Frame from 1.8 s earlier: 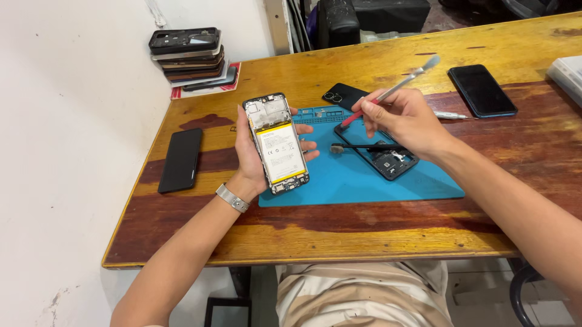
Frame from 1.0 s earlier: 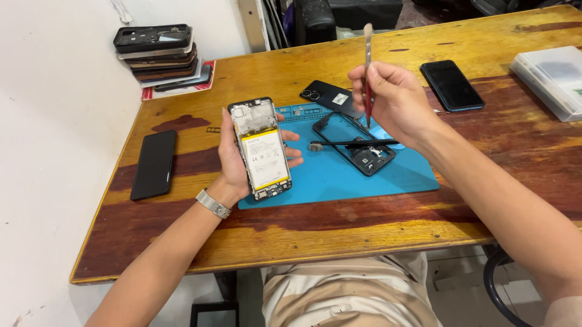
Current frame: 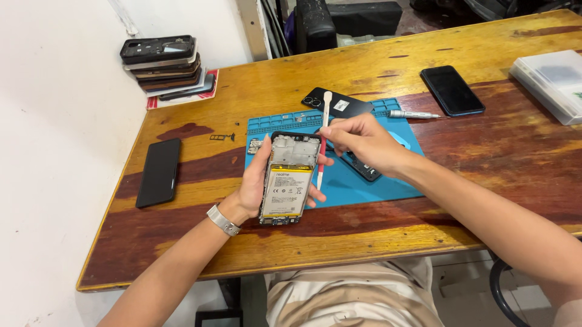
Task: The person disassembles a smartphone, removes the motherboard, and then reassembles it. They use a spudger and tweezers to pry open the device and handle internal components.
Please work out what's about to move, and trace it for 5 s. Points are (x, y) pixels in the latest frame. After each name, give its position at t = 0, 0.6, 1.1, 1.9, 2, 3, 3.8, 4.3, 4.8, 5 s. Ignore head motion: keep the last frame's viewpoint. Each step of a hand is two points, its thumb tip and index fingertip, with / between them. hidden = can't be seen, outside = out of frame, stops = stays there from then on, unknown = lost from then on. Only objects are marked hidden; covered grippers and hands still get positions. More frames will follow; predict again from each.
opened smartphone with exposed battery: (289, 179) (292, 182) (291, 183) (271, 160) (265, 158) (261, 150) (275, 157) (273, 153) (270, 156) (269, 158)
metal spudger with red grip: (324, 139) (334, 116) (338, 117) (323, 128) (313, 139) (302, 155) (302, 148) (304, 154) hidden hidden
left hand: (262, 133)/(323, 148) (268, 137)/(324, 147) (268, 138)/(325, 151) (230, 118)/(288, 125) (240, 118)/(283, 119) (272, 140)/(264, 115) (288, 155)/(282, 135) (280, 149)/(275, 134) (277, 153)/(272, 138) (280, 157)/(275, 142)
right hand: (325, 131)/(316, 143) (335, 115)/(323, 123) (345, 102)/(333, 109) (329, 132)/(318, 135) (320, 147)/(310, 143) (317, 170)/(301, 152) (317, 165)/(305, 142) (314, 161)/(301, 150) (309, 170)/(297, 154) (310, 169)/(297, 154)

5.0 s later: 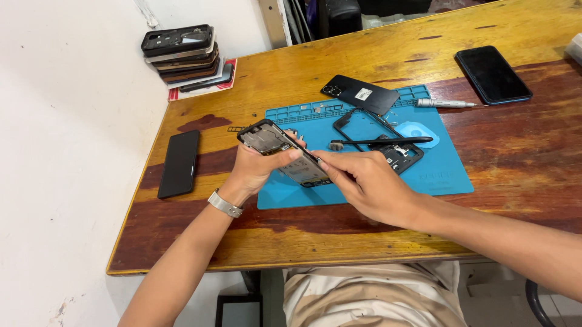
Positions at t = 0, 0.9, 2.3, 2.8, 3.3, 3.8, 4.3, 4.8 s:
opened smartphone with exposed battery: (285, 153) (290, 159) (298, 162) (294, 156) (301, 167) (289, 164) (292, 170) (301, 173)
metal spudger with red grip: hidden (321, 157) (337, 120) (335, 148) (343, 140) (350, 119) (340, 137) (402, 122)
left hand: (296, 153)/(291, 137) (314, 167)/(313, 155) (321, 167)/(323, 139) (315, 157)/(307, 128) (316, 166)/(322, 141) (305, 165)/(302, 130) (309, 182)/(300, 134) (316, 183)/(307, 139)
right hand: (326, 167)/(313, 151) (328, 167)/(324, 161) (342, 127)/(341, 122) (337, 158)/(335, 151) (339, 147)/(333, 137) (339, 131)/(347, 129) (323, 157)/(324, 155) (355, 136)/(350, 130)

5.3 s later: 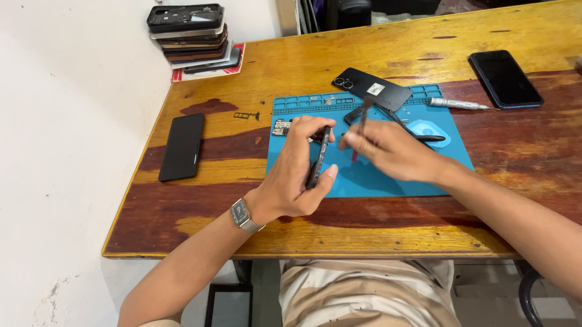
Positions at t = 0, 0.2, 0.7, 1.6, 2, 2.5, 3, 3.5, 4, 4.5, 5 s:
opened smartphone with exposed battery: (319, 157) (320, 157) (317, 158) (317, 158) (313, 151) (315, 153) (331, 172) (337, 177) (337, 181) (338, 179) (338, 177)
metal spudger with red grip: (361, 128) (366, 133) (362, 100) (345, 123) (371, 114) (364, 140) (433, 107) (431, 114) (417, 112) (414, 112) (417, 108)
left hand: (334, 169)/(331, 122) (334, 170)/(331, 123) (332, 169)/(332, 124) (333, 169)/(332, 124) (328, 163)/(327, 118) (332, 164)/(331, 119) (344, 181)/(344, 136) (348, 185)/(351, 141) (343, 182)/(351, 148) stops
right hand: (348, 140)/(342, 144) (351, 151)/(353, 150) (364, 129)/(354, 86) (344, 148)/(342, 142) (367, 133)/(350, 107) (352, 162)/(355, 157) (384, 136)/(370, 136) (370, 147)/(361, 152) (369, 151)/(359, 155) (368, 146)/(360, 154) (372, 140)/(364, 147)

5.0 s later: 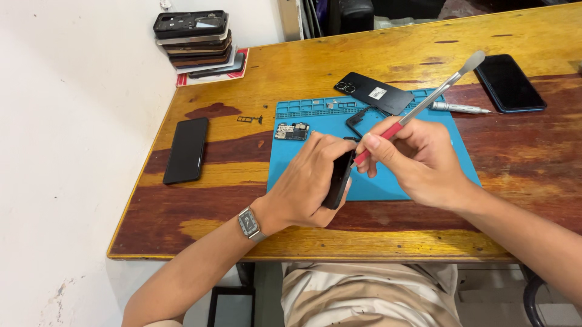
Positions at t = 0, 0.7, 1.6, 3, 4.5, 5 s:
opened smartphone with exposed battery: (339, 178) (339, 179) (339, 177) (329, 178) (306, 168) (310, 173)
metal spudger with red grip: (416, 110) (416, 107) (410, 109) (422, 95) (346, 145) (346, 145)
black cleaning brush: (351, 139) (351, 139) (351, 139) (351, 139) (389, 103) (339, 154)
left hand: (346, 181)/(352, 145) (340, 185)/(350, 146) (340, 185)/(351, 145) (337, 181)/(346, 146) (268, 116)/(325, 120) (269, 124)/(332, 129)
right hand: (373, 142)/(364, 149) (367, 143)/(361, 150) (367, 145)/(359, 152) (376, 124)/(371, 139) (395, 107)/(403, 102) (356, 163)/(337, 153)

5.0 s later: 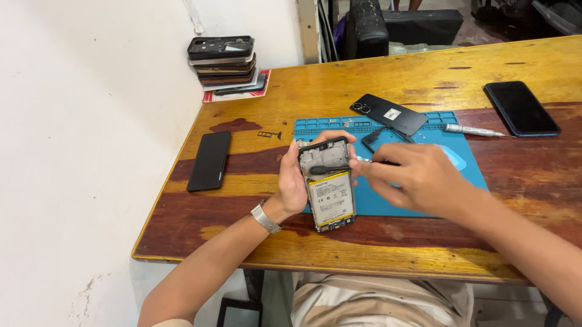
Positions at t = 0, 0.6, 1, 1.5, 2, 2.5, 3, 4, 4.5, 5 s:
opened smartphone with exposed battery: (328, 184) (331, 185) (329, 185) (329, 185) (330, 185) (328, 182) (325, 181) (319, 174) stops
black cleaning brush: (356, 167) (358, 169) (367, 154) (359, 160) (362, 156) (370, 150) (387, 122) (378, 168) (377, 162) (373, 183)
left hand: (292, 136)/(350, 143) (288, 142)/(356, 145) (286, 140)/(352, 142) (285, 147)/(351, 141) (284, 150)/(349, 143) (281, 139)/(348, 141) (282, 134)/(347, 139) (279, 123)/(340, 129) (281, 120)/(336, 128) (280, 121)/(335, 128)
right hand: (373, 177)/(355, 167) (372, 176)/(359, 168) (382, 163)/(368, 155) (373, 170)/(363, 164) (372, 164)/(362, 159) (385, 155)/(371, 151) (394, 131)/(391, 126) (373, 177)/(401, 162) (367, 171)/(400, 158) (367, 195)/(391, 178)

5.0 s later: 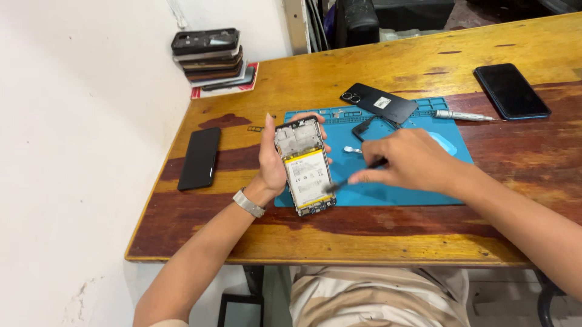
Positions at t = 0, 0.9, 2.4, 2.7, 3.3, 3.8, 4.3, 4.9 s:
black cleaning brush: (360, 174) (357, 191) (358, 179) (357, 180) (351, 186) (344, 190) (343, 187) (363, 155)
left hand: (265, 115)/(320, 120) (275, 115)/(323, 123) (274, 118)/(309, 116) (275, 119)/(308, 117) (277, 120)/(310, 116) (276, 118)/(311, 115) (251, 117)/(309, 114) (264, 116)/(312, 116)
right hand: (354, 187)/(378, 169) (352, 204)/(370, 181) (348, 193)/(374, 176) (351, 192)/(378, 175) (345, 197)/(366, 179) (338, 198)/(366, 184) (337, 198)/(363, 184) (355, 166)/(381, 156)

